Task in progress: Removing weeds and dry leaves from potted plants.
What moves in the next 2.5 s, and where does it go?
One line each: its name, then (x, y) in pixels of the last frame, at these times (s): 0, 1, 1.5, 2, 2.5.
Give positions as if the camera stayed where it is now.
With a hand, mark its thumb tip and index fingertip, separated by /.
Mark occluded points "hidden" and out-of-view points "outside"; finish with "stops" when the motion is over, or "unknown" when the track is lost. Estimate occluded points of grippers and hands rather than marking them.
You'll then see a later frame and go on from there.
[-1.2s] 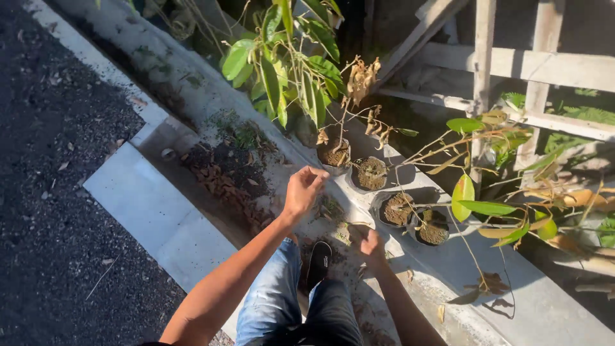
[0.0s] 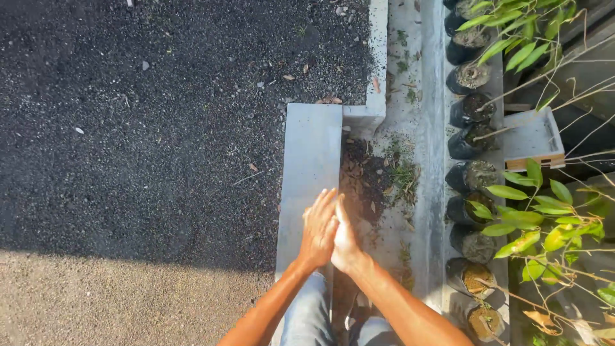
left hand: (336, 214)/(334, 189) (259, 256)/(255, 258) (212, 255)/(215, 259) (148, 205)/(149, 209) (144, 193)/(148, 196)
right hand: (340, 199)/(319, 194) (407, 230)/(410, 238) (322, 187)/(324, 188) (291, 208)/(292, 213) (271, 152)/(274, 159)

